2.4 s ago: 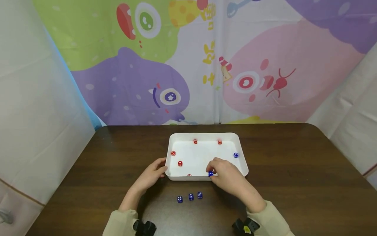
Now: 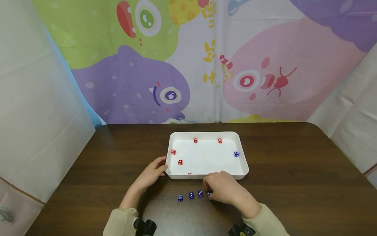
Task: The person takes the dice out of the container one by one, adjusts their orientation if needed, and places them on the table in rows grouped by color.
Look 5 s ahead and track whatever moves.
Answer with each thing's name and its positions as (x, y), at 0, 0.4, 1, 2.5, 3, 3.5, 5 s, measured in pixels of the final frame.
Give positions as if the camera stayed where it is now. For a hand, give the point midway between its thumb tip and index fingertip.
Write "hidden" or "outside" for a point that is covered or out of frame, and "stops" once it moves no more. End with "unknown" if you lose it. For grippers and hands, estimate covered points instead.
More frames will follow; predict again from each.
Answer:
blue die: (236, 154) (236, 154) hidden hidden (231, 158) hidden (217, 175)
right hand: (206, 189) (213, 175) (222, 158) (227, 155) (227, 157) (225, 160) (211, 175)

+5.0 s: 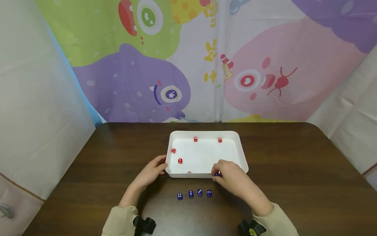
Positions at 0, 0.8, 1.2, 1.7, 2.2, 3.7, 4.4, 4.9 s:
blue die: (217, 174) (217, 189) (217, 191) stops
right hand: (210, 174) (213, 189) (213, 189) (214, 189) (211, 179) (181, 160) (176, 160) (179, 164)

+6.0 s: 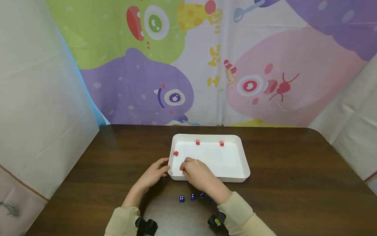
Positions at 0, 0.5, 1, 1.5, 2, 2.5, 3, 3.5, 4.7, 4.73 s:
red die: (184, 170) (185, 176) (184, 185) (184, 193) (181, 204) hidden hidden hidden (183, 212) (183, 212)
right hand: (181, 167) (181, 174) (180, 181) (181, 192) (179, 203) (181, 206) (180, 208) (180, 206) (197, 168) (197, 168)

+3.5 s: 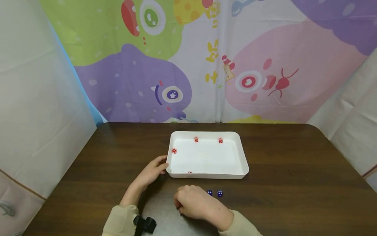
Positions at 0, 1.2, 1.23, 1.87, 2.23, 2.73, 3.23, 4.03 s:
red die: (221, 140) (221, 140) (221, 140) (221, 140) (221, 140) hidden hidden (222, 148)
right hand: (179, 204) (195, 166) (196, 165) (207, 154) (211, 148) (215, 145) (216, 144) (218, 148)

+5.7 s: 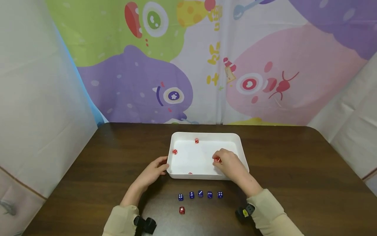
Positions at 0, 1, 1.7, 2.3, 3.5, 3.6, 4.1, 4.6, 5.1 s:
red die: (217, 161) (210, 166) (197, 184) (193, 200) (194, 207) stops
right hand: (210, 159) (205, 164) (194, 182) (190, 196) (191, 201) (192, 198) (193, 172) (186, 169) (185, 173)

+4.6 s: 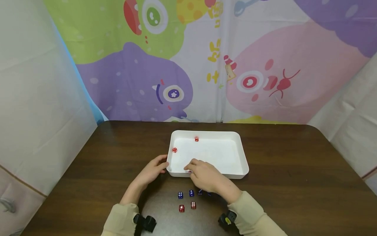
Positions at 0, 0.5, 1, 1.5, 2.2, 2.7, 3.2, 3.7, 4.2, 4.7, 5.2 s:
red die: (190, 172) (192, 171) (194, 170) (196, 169) (200, 171) (204, 179) (205, 186) (204, 192) (202, 200) stops
right hand: (186, 167) (185, 171) (187, 169) (190, 167) (196, 169) (199, 177) (200, 184) (200, 191) (199, 198) stops

